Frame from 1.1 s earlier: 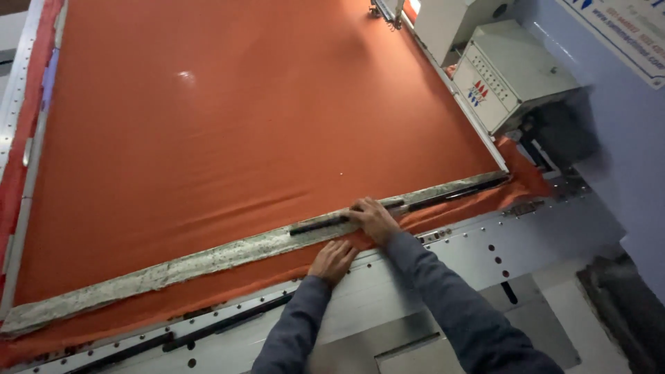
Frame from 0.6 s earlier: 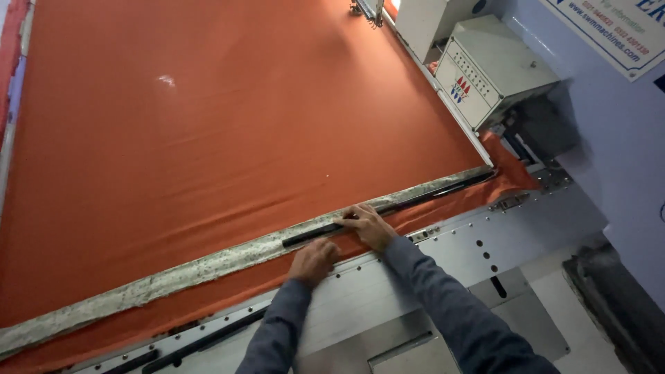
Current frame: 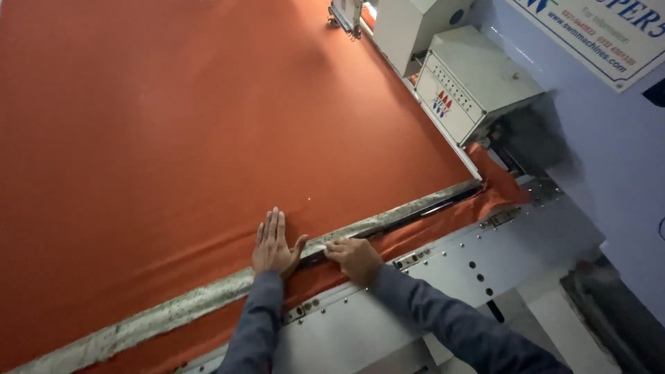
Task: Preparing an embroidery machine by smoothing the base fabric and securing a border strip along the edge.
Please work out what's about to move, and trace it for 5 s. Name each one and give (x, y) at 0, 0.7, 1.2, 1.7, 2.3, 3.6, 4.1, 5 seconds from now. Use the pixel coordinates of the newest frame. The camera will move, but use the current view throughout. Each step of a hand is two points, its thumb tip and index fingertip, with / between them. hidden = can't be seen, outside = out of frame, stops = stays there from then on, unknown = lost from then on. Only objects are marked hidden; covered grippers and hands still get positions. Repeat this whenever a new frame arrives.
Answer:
black clamp strip: outside outside outside outside outside (164, 314) (189, 305) (188, 305)
left hand: (310, 238)/(282, 214) (303, 237)/(282, 215) (298, 235)/(293, 217) (277, 279)/(279, 256) (203, 345)/(197, 333) (155, 289)/(135, 264) (166, 284)/(140, 261) (167, 285)/(161, 262)
right hand: (338, 261)/(325, 255) (326, 194)/(323, 222) (347, 214)/(365, 196) (354, 204)/(366, 184) outside (183, 322)/(178, 318) (40, 289)/(77, 306) (221, 260)/(249, 235)

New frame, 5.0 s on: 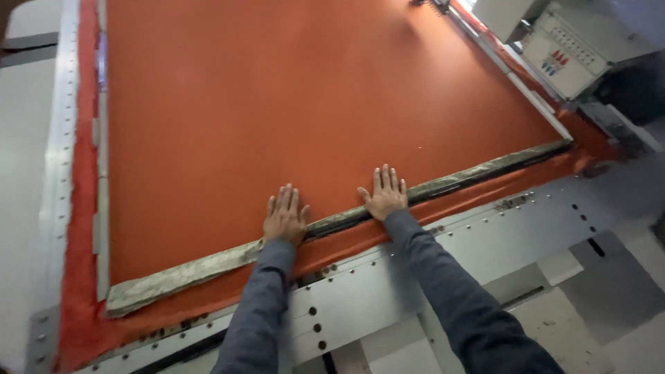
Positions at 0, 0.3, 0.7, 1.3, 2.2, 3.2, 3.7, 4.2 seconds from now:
black clamp strip: (182, 356) (182, 356) (216, 332) (195, 262) (179, 273) (191, 274) (199, 275) (199, 275)
left hand: (310, 207)/(296, 190) (267, 241)/(265, 222) (173, 284)/(170, 272) (129, 298)/(122, 280) (170, 244)/(147, 225) (178, 243)/(152, 226) (171, 247)/(143, 229) (234, 228)/(210, 213)
right hand: (359, 187)/(376, 171) (299, 240)/(306, 213) (217, 339)/(211, 332) (207, 265)/(190, 261) (207, 280)/(198, 272) (185, 243)/(188, 232) (308, 199)/(331, 176) (245, 229)/(265, 200)

